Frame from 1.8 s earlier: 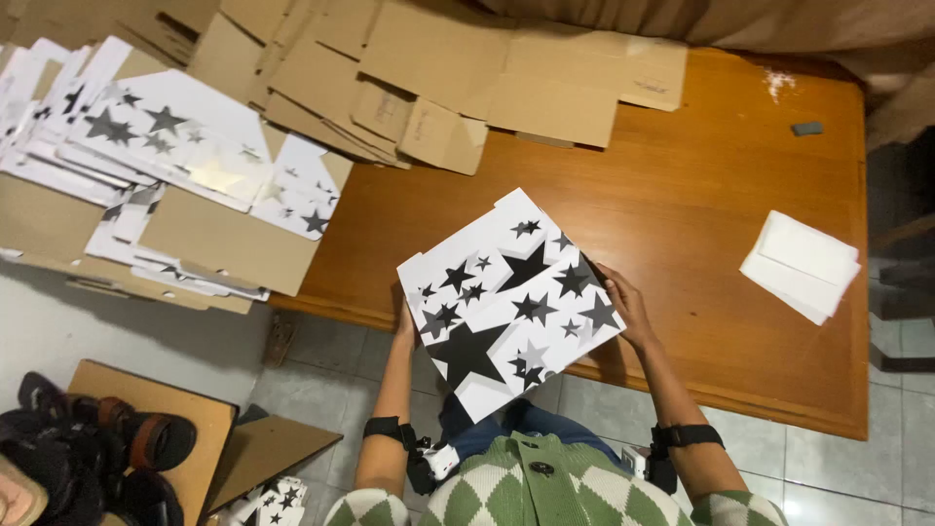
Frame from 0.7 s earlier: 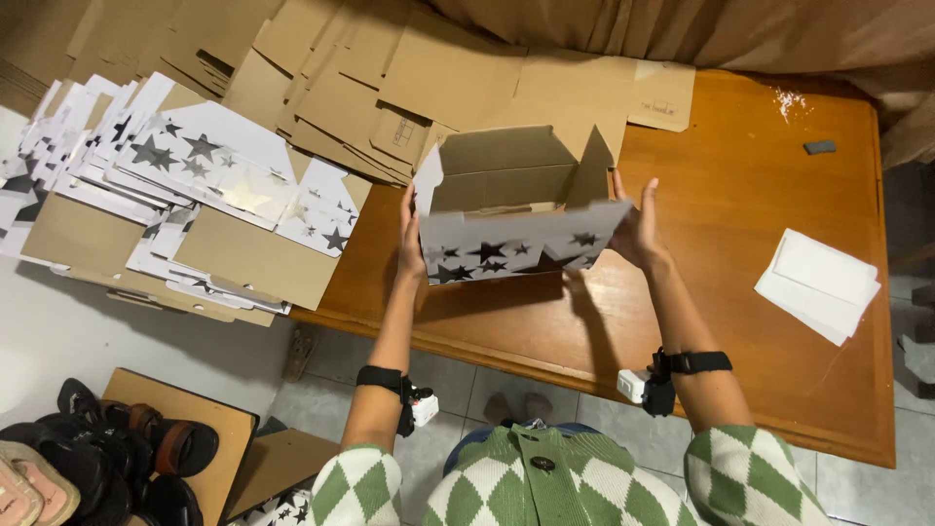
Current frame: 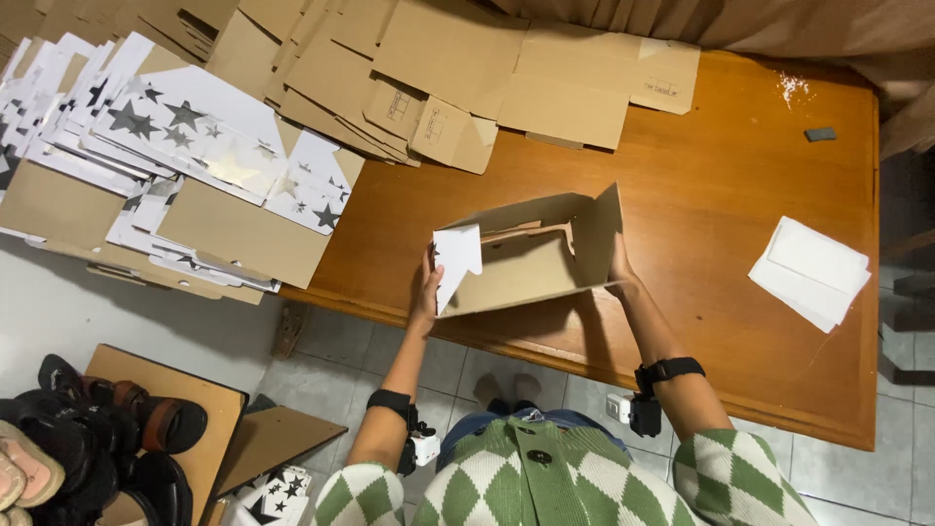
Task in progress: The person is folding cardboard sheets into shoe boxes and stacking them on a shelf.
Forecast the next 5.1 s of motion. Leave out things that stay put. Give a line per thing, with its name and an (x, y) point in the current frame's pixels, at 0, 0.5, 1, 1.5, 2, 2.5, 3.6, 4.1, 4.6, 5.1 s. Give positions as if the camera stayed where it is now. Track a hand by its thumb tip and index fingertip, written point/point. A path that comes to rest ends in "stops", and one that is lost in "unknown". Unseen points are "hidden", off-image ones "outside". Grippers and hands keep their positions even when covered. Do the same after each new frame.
white star-patterned shoe box: (526, 256) (522, 268) (530, 260) (531, 300) (527, 294) (520, 278) (502, 258) (502, 256) stops
left hand: (440, 267)/(432, 242) (432, 271)/(418, 243) (435, 260)/(417, 210) (453, 278)/(450, 251) (441, 263)/(447, 257) (447, 254)/(423, 244) (426, 267)/(428, 269) (417, 267)/(424, 266) (435, 273)/(436, 238) (432, 280)/(442, 246)
right hand: (609, 216)/(578, 227) (590, 236)/(585, 221) (587, 240)/(579, 228) (602, 230)/(579, 230) (592, 226)/(571, 237) (582, 240)/(600, 198) (532, 312)/(526, 282) (537, 261)/(551, 246) (534, 254)/(544, 238) (533, 254)/(543, 244)

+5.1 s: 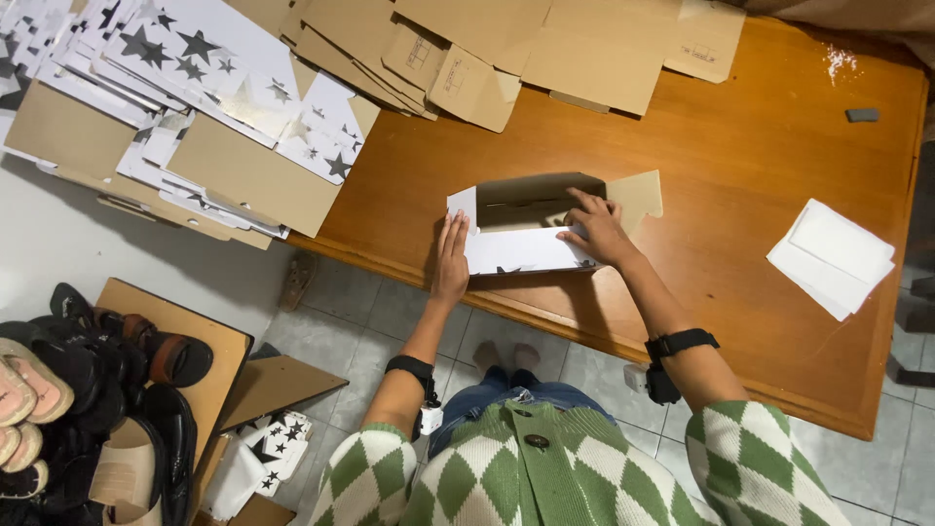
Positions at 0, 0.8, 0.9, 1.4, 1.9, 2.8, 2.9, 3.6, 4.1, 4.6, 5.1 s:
left hand: (454, 250)/(467, 217) (462, 252)/(479, 219) (471, 255)/(479, 222) (496, 246)/(492, 224) (508, 247)/(500, 229) (506, 245)/(494, 233) (506, 247)/(495, 233) (509, 249)/(497, 229) (502, 246)/(482, 213) (507, 237)/(497, 206) (503, 242)/(490, 208)
right hand: (559, 236)/(571, 226) (560, 241)/(571, 231) (558, 241)/(568, 231) (558, 245)/(568, 234) (559, 242)/(569, 232) (565, 251)/(561, 225) (564, 250)/(562, 225) (576, 231)/(576, 209) (570, 225)/(567, 201) (566, 254)/(557, 233) (562, 255)/(554, 237)

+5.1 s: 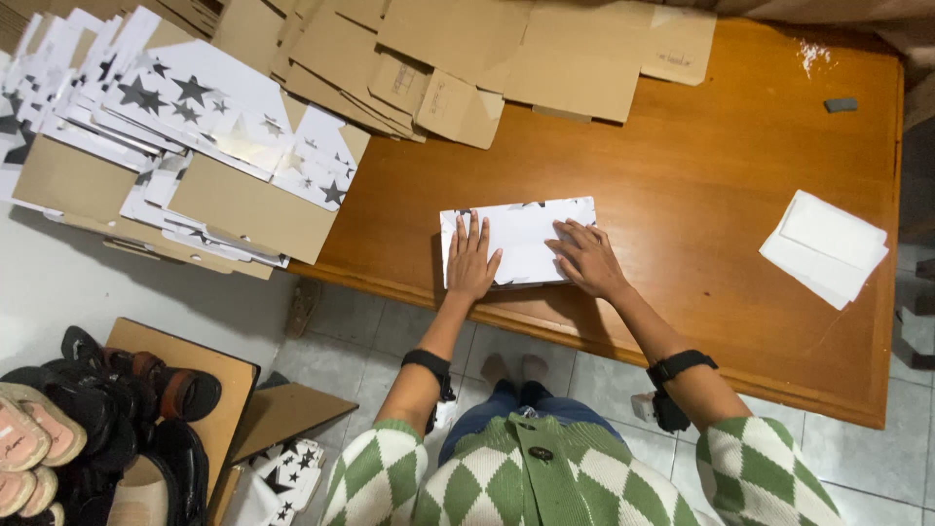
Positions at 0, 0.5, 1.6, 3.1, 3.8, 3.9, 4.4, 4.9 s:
white star-patterned shoe box: (519, 243) (522, 245) (474, 236) (485, 241) stops
left hand: (500, 250)/(484, 218) (424, 237)/(433, 235) (427, 294)/(407, 267) (419, 278)/(411, 264) (446, 287)/(431, 268) (448, 295)/(440, 277) (439, 298)/(442, 283) (434, 299)/(432, 290)
right hand: (559, 259)/(549, 241) (599, 206)/(579, 214) (550, 263)/(553, 235) (542, 226)/(575, 151) (556, 239)/(548, 225) (559, 251)/(547, 235) (557, 255)/(560, 252) (555, 256)/(553, 244)

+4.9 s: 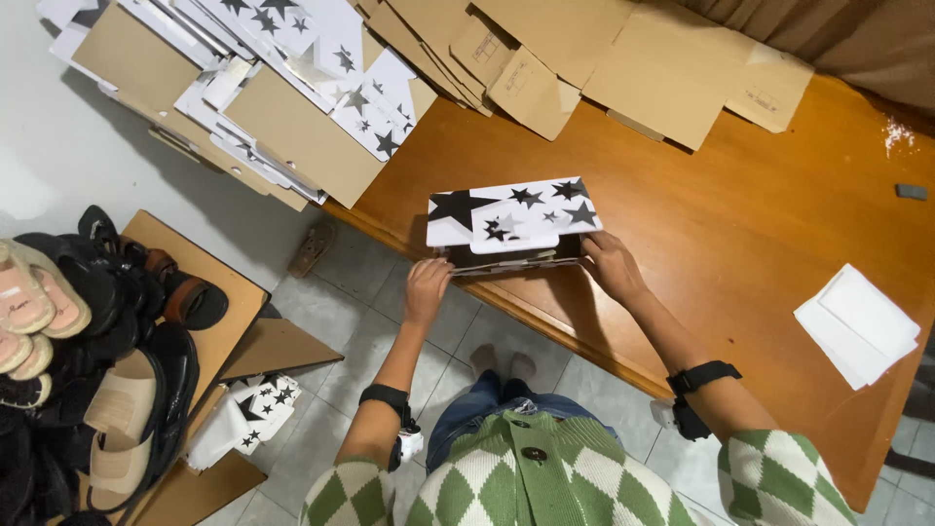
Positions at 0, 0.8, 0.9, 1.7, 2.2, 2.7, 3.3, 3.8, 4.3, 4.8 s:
white star-patterned shoe box: (513, 225) (509, 220) (508, 217) (508, 215) (505, 215) (497, 217) (498, 226) (494, 241) (497, 232) (500, 228)
left hand: (449, 272)/(449, 263) (441, 261)/(437, 236) (440, 263)/(440, 239) (478, 254)/(449, 236) (475, 260)/(451, 238) (468, 265)/(466, 253) (486, 269)/(477, 252) (489, 283)/(471, 267) (477, 264)/(467, 248) (524, 320)/(489, 280)
right hand: (579, 259)/(581, 247) (583, 239)/(590, 209) (580, 238)/(597, 189) (537, 251)/(558, 216) (539, 253)/(552, 226) (509, 266)/(507, 257) (503, 266)/(507, 256) (525, 233)/(527, 198) (535, 233)/(553, 199) (536, 249)/(537, 224)

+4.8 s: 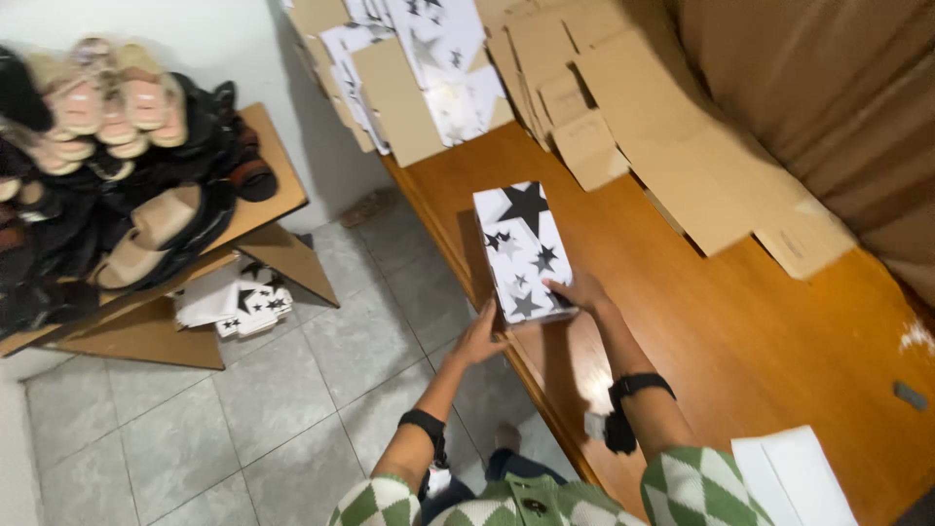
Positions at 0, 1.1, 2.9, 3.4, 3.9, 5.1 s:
white star-patterned shoe box: (523, 253) outside hidden hidden hidden hidden
left hand: (503, 336)/(492, 288) outside outside unknown
right hand: (543, 283)/(555, 266) outside outside unknown

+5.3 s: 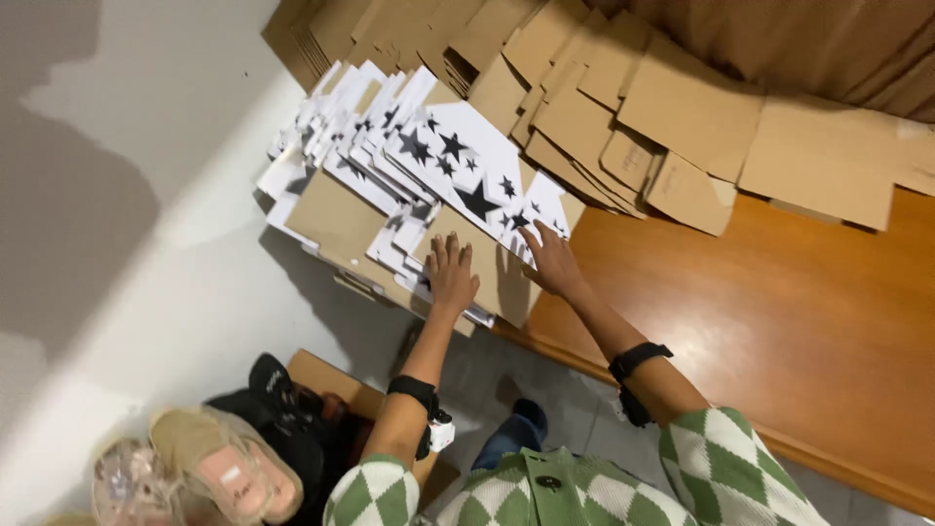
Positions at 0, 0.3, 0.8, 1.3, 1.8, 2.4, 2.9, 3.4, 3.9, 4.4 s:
white star-patterned shoe box: (475, 199) (475, 199) (477, 184) (499, 164) (607, 249) (688, 290) (677, 310) (683, 267) (688, 258) (679, 259)
left hand: (476, 279)/(467, 245) (480, 244)/(470, 207) (481, 226)/(468, 190) (479, 226)/(470, 195) (497, 222)/(497, 213) (604, 246)/(598, 254) (593, 262)/(583, 269) (597, 228)/(584, 243) (616, 220)/(612, 246) (605, 264)/(587, 271)
right hand: (523, 270)/(521, 229) (496, 229)/(503, 183) (502, 211)/(504, 176) (540, 192)/(531, 168) (702, 230)/(679, 201) (805, 241)/(798, 228) (756, 239)/(746, 257) (776, 222)/(756, 239) (779, 218)/(742, 246) (761, 272)/(738, 278)

